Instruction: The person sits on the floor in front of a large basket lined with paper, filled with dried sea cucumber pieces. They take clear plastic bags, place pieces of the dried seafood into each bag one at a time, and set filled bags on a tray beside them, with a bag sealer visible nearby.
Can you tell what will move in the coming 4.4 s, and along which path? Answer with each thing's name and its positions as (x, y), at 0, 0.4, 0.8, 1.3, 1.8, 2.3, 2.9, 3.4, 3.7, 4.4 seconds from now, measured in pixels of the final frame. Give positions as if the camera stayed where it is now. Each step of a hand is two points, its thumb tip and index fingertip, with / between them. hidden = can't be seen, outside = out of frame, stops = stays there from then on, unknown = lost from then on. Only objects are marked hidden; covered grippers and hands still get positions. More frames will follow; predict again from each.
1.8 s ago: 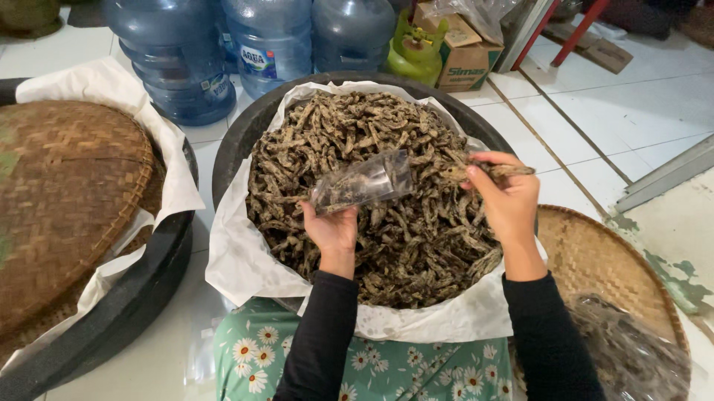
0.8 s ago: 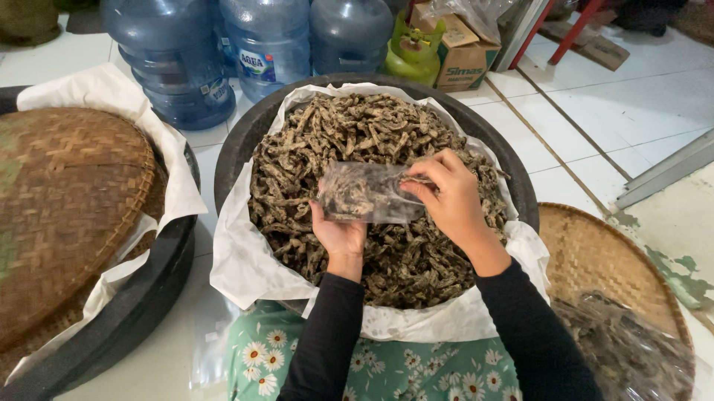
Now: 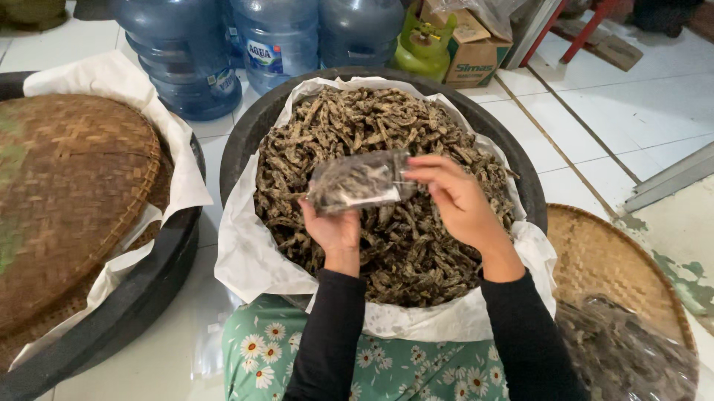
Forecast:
clear plastic bag: (360, 183) (357, 179) (362, 181) (381, 189) (374, 189) (381, 190) (459, 207) (616, 308) (612, 321) hidden
dried sea cucumber piece: hidden hidden (486, 215) (419, 195) (412, 205) hidden hidden hidden hidden hidden
left hand: (299, 199)/(316, 171) (297, 200)/(314, 175) (300, 198)/(320, 173) (321, 188)/(342, 166) (316, 191)/(334, 166) (325, 185)/(350, 163) (374, 187)/(408, 180) (215, 301)/(230, 306) (179, 319)/(152, 319) (188, 344)/(179, 345)
right hand: (431, 188)/(410, 176) (436, 294)/(412, 274) (465, 226)/(488, 195) (421, 206)/(430, 185) (428, 221)/(432, 207) (419, 219)/(412, 199) (483, 246)/(486, 197) (594, 311)/(615, 285) (568, 310)/(574, 282) (578, 308)/(596, 299)

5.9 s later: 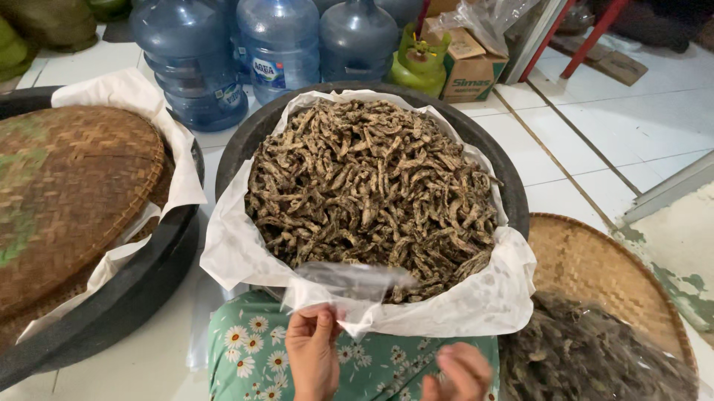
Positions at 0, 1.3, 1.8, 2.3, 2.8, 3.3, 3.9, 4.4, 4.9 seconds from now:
clear plastic bag: (344, 290) (396, 286) (375, 262) (319, 238) (333, 243) (340, 241) (357, 228) (368, 229) (362, 225)
handful of dried sea cucumber pieces: hidden hidden hidden hidden (419, 166) (416, 181) (415, 180) (384, 175) (374, 182)
left hand: (325, 313)/(325, 315) (385, 367)/(379, 324) (407, 332)/(386, 250) (279, 209)/(260, 187) (274, 228)/(295, 230) (287, 229)/(313, 230) (304, 227)/(341, 226) (310, 227)/(349, 221) (306, 235)/(345, 218)
right hand: (425, 364)/(449, 354) (383, 322)/(395, 285) (369, 299)/(365, 265) (372, 283)/(356, 254) (395, 189)/(413, 152) (412, 193)/(416, 164) (424, 203)/(419, 179) (384, 193)/(375, 170) (389, 180)/(380, 155)

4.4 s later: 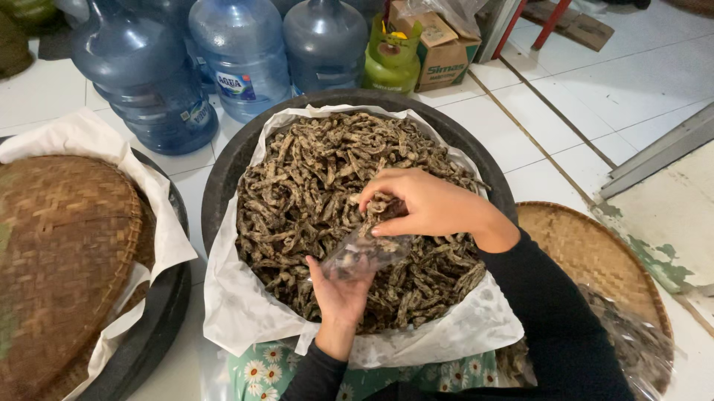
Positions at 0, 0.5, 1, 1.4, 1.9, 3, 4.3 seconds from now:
clear plastic bag: (364, 252) (358, 248) (347, 257) (332, 257) (332, 252) (340, 249) (336, 255)
handful of dried sea cucumber pieces: (379, 217) (370, 227) (343, 247) (327, 253) (325, 250) (326, 256) hidden
dried sea cucumber piece: hidden hidden hidden hidden hidden (443, 194) (361, 265)
left hand: (305, 259)/(343, 244) (302, 266)/(339, 242) (292, 256)/(321, 227) (281, 243)/(294, 219) (273, 239)/(293, 217) (293, 256)/(307, 236) (298, 262)/(313, 244)
right hand: (381, 235)/(369, 210) (385, 222)/(372, 197) (385, 263)/(375, 251) (388, 288)/(380, 285) (381, 297)/(378, 299) (438, 204)/(441, 186) (389, 277)/(376, 259)

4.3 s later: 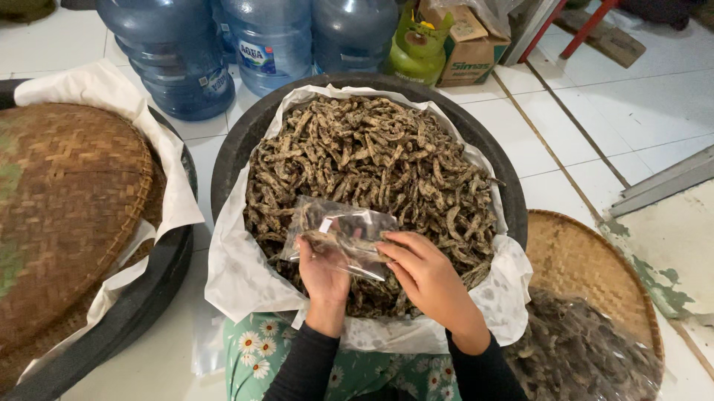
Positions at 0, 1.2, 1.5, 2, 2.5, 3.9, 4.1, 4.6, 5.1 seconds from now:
clear plastic bag: (341, 236) (336, 238) (355, 247) (358, 252) (331, 239) (322, 233) (314, 231) (321, 234) (352, 247)
dried sea cucumber piece: hidden (429, 257) (384, 269) (354, 260) hidden hidden hidden hidden hidden
dried sea cucumber piece: hidden hidden hidden hidden hidden hidden hidden (391, 265) (403, 258)
left hand: (301, 239)/(318, 223) (293, 232)/(314, 214) (314, 241)/(340, 225) (321, 247)/(343, 230) (292, 244)/(311, 226) (286, 239)/(305, 221) (275, 239)/(292, 222) (284, 240)/(302, 222) (318, 244)/(341, 230)
right hand: (392, 263)/(382, 243) (431, 278)/(440, 261) (407, 280)/(418, 280) (377, 284)/(368, 256) (380, 201)/(396, 183) (388, 249)/(379, 234) (356, 289)/(357, 262) (387, 280)/(391, 252) (407, 269)/(416, 264)

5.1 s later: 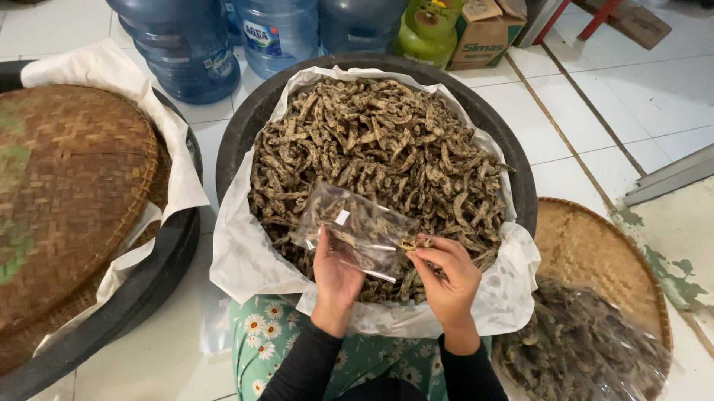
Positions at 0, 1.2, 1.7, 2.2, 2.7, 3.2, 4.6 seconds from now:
clear plastic bag: (357, 232) (351, 229) (353, 229) (360, 228) (508, 247) (557, 308) hidden
left hand: (323, 228)/(346, 214) (313, 226)/(337, 209) (322, 226)/(350, 213) (343, 225)/(364, 220) (501, 273)/(505, 260) (348, 228)/(342, 203) (217, 302)/(201, 295)
right hand: (412, 254)/(421, 249) (416, 265)/(407, 255) (415, 260)/(408, 244) (383, 275)/(376, 263) (498, 295)/(516, 261) (524, 287)/(532, 263) (522, 351)/(519, 348)

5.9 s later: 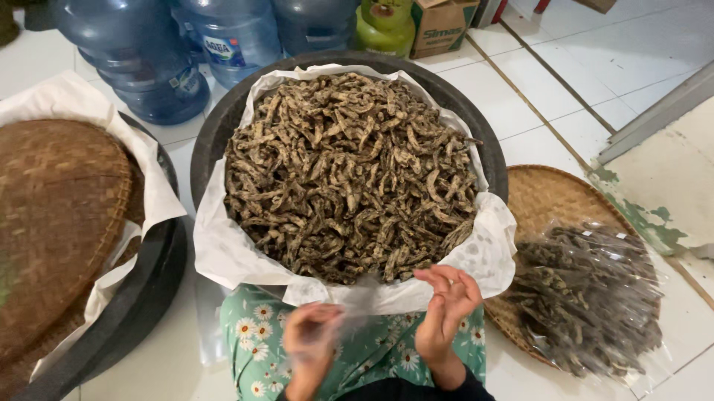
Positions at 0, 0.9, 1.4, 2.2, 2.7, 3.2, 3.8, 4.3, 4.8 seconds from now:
clear plastic bag: (338, 317) (368, 279) (336, 237) (375, 292) (320, 256) (324, 243) (340, 234) (358, 228) (347, 226)
handful of dried sea cucumber pieces: hidden hidden hidden hidden hidden (409, 159) (432, 159) (399, 161) (363, 191)
left hand: (339, 320)/(319, 307) (303, 252)/(317, 269) (353, 259)/(334, 243) (376, 305)/(347, 243) (267, 249)/(230, 234) (269, 233)/(295, 221) (288, 236)/(318, 232) (314, 233)/(350, 226) (309, 231)/(342, 221)
right hand: (438, 295)/(459, 276) (451, 248)/(471, 225) (372, 297)/(359, 276) (359, 311)/(346, 274) (378, 258)/(363, 242) (389, 182)/(409, 145) (421, 164)/(429, 135) (392, 170)/(399, 132) (366, 215)/(369, 191)

